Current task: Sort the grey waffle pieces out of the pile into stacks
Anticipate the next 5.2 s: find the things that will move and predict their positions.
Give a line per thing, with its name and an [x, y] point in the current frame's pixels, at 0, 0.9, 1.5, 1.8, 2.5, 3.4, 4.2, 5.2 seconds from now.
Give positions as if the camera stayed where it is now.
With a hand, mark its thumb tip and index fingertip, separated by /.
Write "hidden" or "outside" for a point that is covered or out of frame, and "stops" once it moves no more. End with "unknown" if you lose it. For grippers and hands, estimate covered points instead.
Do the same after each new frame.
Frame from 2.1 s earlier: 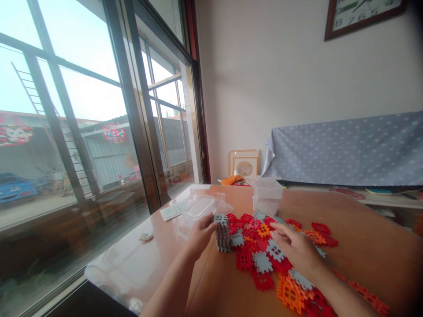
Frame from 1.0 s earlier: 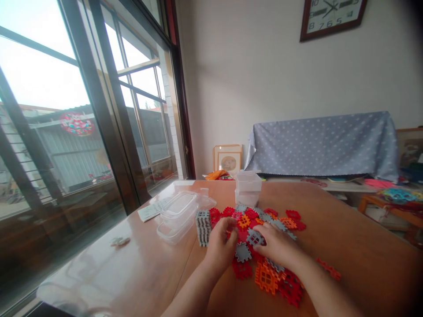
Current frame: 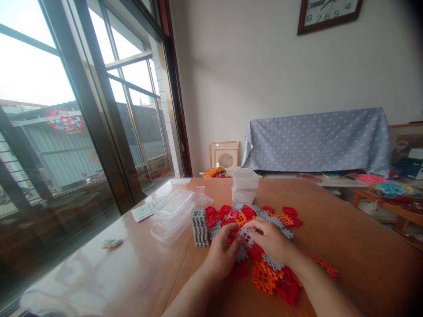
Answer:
grey waffle piece with window holes: [246, 235] [232, 225] [239, 230] [237, 235] [196, 212] stops
solid grey waffle piece: [242, 254] [242, 254] [242, 254] [242, 254] [242, 254] [242, 254] [242, 254] [247, 230]
left hand: [242, 239]/[241, 229] [232, 229]/[226, 232] [232, 243]/[231, 220] [233, 248]/[235, 231] [194, 215]/[191, 208] [191, 217]/[191, 209] [215, 229]/[218, 220] [249, 242]/[250, 225]
right hand: [253, 234]/[244, 232] [239, 237]/[240, 221] [250, 239]/[242, 223] [249, 243]/[240, 228] [244, 236]/[240, 225] [245, 233]/[240, 226] [259, 220]/[256, 215] [263, 229]/[259, 211]

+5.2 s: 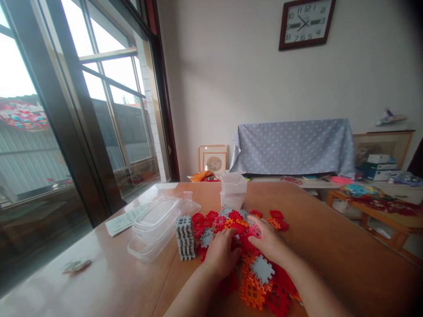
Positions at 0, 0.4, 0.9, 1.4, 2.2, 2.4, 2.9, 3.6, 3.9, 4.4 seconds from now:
solid grey waffle piece: [237, 239] [241, 240] [241, 239] [238, 237] [240, 232] [243, 235] [241, 236] [239, 233] [239, 234] [243, 232]
pinkish-red waffle piece: [254, 231] [260, 222] [255, 225] [260, 226] hidden hidden hidden hidden hidden hidden
left hand: [239, 252]/[240, 233] [236, 244]/[238, 229] [236, 237]/[235, 226] [234, 234]/[234, 226] [240, 233]/[236, 229] [242, 236]/[238, 231] [245, 252]/[244, 232] [238, 228]/[232, 227] [238, 230]/[233, 227] [241, 241]/[234, 222]
right hand: [253, 237]/[248, 217] [253, 224]/[255, 210] [253, 223]/[252, 214] [259, 219]/[260, 213] [249, 232]/[243, 230] [251, 241]/[240, 236] [247, 231]/[244, 229] [241, 234]/[241, 235] [242, 236]/[241, 236] [250, 226]/[246, 218]

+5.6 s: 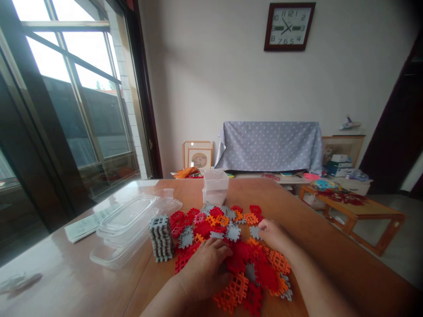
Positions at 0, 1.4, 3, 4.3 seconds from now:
solid grey waffle piece: [217, 236] [224, 231] [257, 231] hidden
solid grey waffle piece: hidden [208, 267] [208, 267] [210, 258]
left hand: [230, 281]/[237, 261] [225, 238]/[219, 237] [219, 231]/[216, 234] [211, 274]/[215, 256]
right hand: [258, 232]/[259, 231] [234, 235]/[230, 221] [261, 237]/[255, 226] [245, 236]/[242, 230]

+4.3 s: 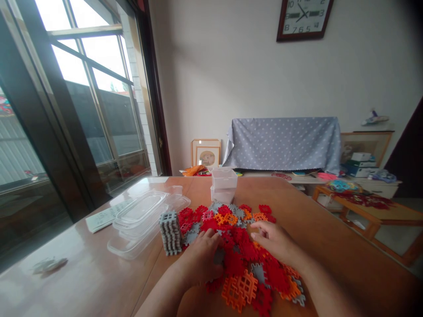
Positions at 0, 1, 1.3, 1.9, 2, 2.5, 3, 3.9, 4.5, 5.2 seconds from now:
solid grey waffle piece: [219, 255] [230, 236] [236, 234] [268, 229] [268, 230] [267, 232] hidden hidden [269, 232] [269, 232]
solid grey waffle piece: hidden hidden hidden [211, 270] [211, 270] [211, 270] [211, 270] [221, 249] [226, 237] [227, 230]
left hand: [219, 271]/[223, 253] [224, 227]/[233, 230] [222, 222]/[233, 233] [217, 219]/[225, 228] [217, 219]/[225, 227] [218, 219]/[224, 227] [218, 228]/[218, 227] [216, 237]/[218, 235] [224, 241]/[224, 227] [223, 232]/[217, 220]
right hand: [254, 235]/[250, 229] [239, 249]/[234, 222] [244, 245]/[240, 224] [272, 232]/[270, 223] [273, 233]/[270, 224] [272, 236]/[270, 225] [258, 230]/[256, 222] [244, 241]/[240, 231] [238, 254]/[229, 236] [235, 242]/[234, 219]

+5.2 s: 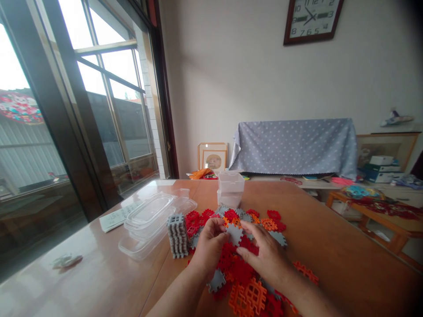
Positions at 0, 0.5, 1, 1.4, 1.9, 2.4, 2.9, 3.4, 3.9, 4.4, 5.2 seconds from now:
solid grey waffle piece: [235, 234] [243, 239] [277, 235] [276, 237] [276, 237] [276, 237] [276, 237] hidden hidden hidden hidden
left hand: [230, 236]/[224, 224] [237, 237]/[231, 232] [231, 231]/[227, 230] [230, 230]/[226, 233] [230, 231]/[226, 233] [230, 229]/[226, 233] [230, 230]/[227, 233] [248, 291]/[250, 253] [242, 255]/[232, 221] [254, 295]/[256, 260] [226, 236]/[226, 227]
right hand: [243, 247]/[241, 223] [245, 251]/[239, 227] [282, 239]/[276, 228] [282, 241]/[276, 228] [281, 242]/[274, 227] [280, 242]/[274, 226] [280, 238]/[274, 223] [262, 245]/[254, 233] [257, 250]/[250, 234] [262, 243]/[256, 232] [264, 235]/[258, 227]

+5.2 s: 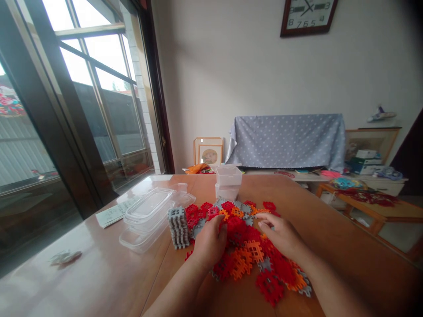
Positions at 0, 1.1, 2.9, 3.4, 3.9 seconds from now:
left hand: [226, 227]/[226, 219] [236, 253]/[236, 245] [237, 252]/[234, 244] stops
right hand: [261, 225]/[256, 218] [230, 212]/[229, 207] [233, 208]/[229, 203] [250, 232]/[247, 227] [246, 226]/[244, 222]

